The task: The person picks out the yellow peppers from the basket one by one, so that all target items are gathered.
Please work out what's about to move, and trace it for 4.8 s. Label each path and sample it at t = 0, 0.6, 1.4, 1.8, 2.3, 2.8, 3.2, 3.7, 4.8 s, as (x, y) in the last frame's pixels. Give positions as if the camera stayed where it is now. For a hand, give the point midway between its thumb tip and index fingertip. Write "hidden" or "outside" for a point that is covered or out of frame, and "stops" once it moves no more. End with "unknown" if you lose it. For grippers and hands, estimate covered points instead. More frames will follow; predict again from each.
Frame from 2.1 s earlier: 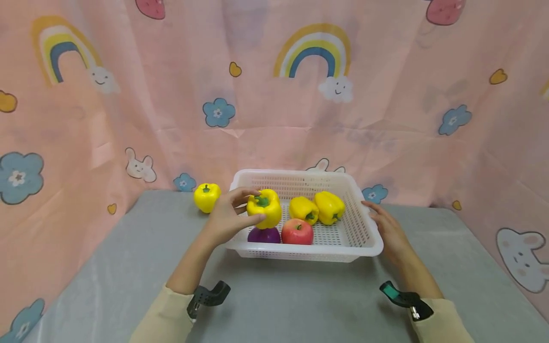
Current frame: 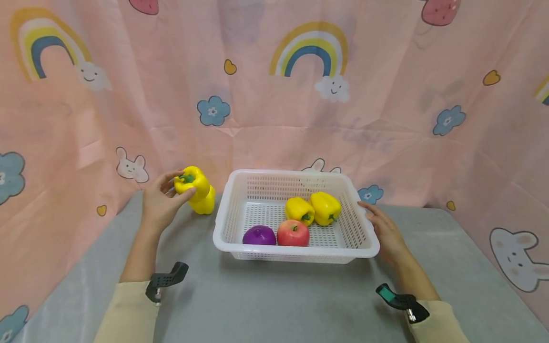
yellow bell pepper: (192, 184) (183, 183) (177, 185) (173, 185) (169, 187) (169, 193) (171, 196) (173, 201) (174, 203)
left hand: (198, 180) (189, 179) (182, 181) (177, 180) (173, 182) (175, 188) (177, 191) (179, 196) (179, 197)

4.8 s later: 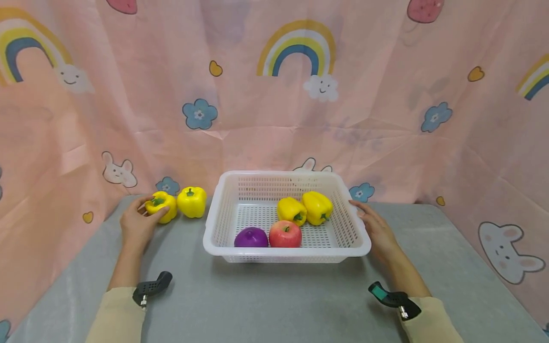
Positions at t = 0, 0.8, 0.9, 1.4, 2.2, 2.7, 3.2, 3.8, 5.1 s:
left hand: (168, 201) (166, 191) (169, 188) (188, 180) (206, 180) (233, 186) (249, 183) (285, 180) (307, 195)

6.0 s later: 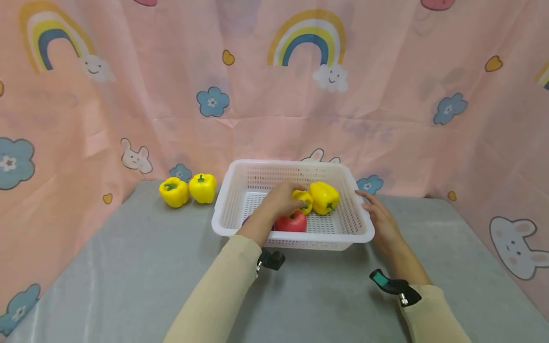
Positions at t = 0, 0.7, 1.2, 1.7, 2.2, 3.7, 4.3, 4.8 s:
yellow bell pepper: (301, 201) (302, 202) (299, 199) (298, 199) (297, 199) (301, 191) (291, 184) (272, 184)
left hand: (313, 195) (310, 196) (304, 190) (301, 188) (307, 192) (311, 185) (300, 179) (279, 182)

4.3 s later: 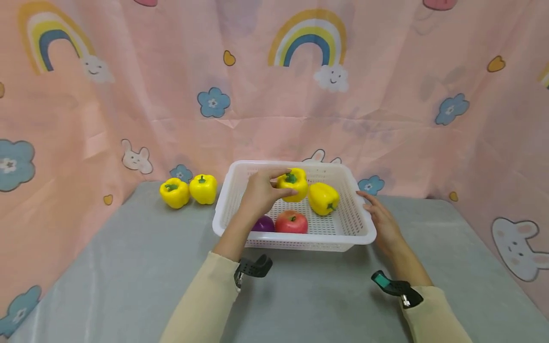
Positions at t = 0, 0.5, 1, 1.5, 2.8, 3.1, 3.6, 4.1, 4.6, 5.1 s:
yellow bell pepper: (293, 185) (273, 185) (248, 184) (228, 178) (194, 188) (194, 194) (196, 200) (197, 203) (199, 206) (199, 208)
left hand: (302, 180) (281, 183) (256, 185) (237, 179) (201, 187) (201, 191) (204, 197) (205, 200) stops

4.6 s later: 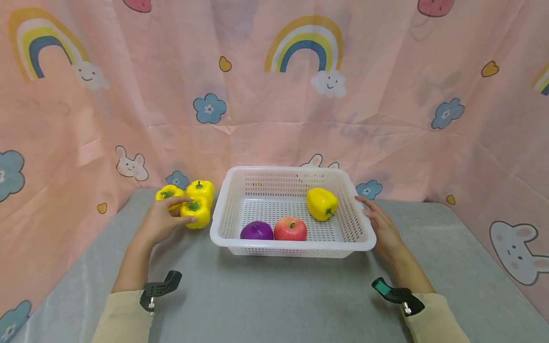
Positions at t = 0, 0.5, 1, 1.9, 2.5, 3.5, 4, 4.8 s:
left hand: (203, 208) (203, 211) (202, 211) (201, 207) (223, 198) (286, 195) (305, 194) (327, 200)

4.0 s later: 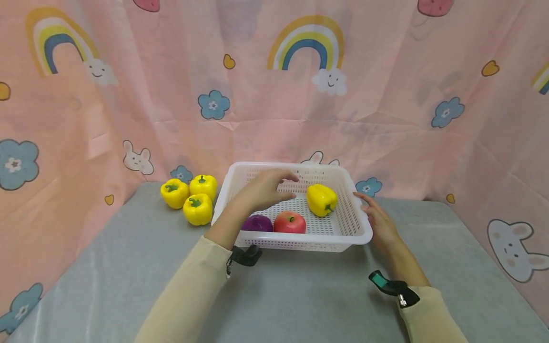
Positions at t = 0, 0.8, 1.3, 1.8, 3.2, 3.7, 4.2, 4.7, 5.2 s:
yellow bell pepper: (322, 200) (322, 200) (322, 200) (322, 200) (323, 207) (321, 211) (322, 214) (324, 214) (327, 207)
left hand: (305, 190) (326, 196) (332, 198) (336, 199) (336, 203) (338, 206) (341, 209) (343, 209) (343, 201)

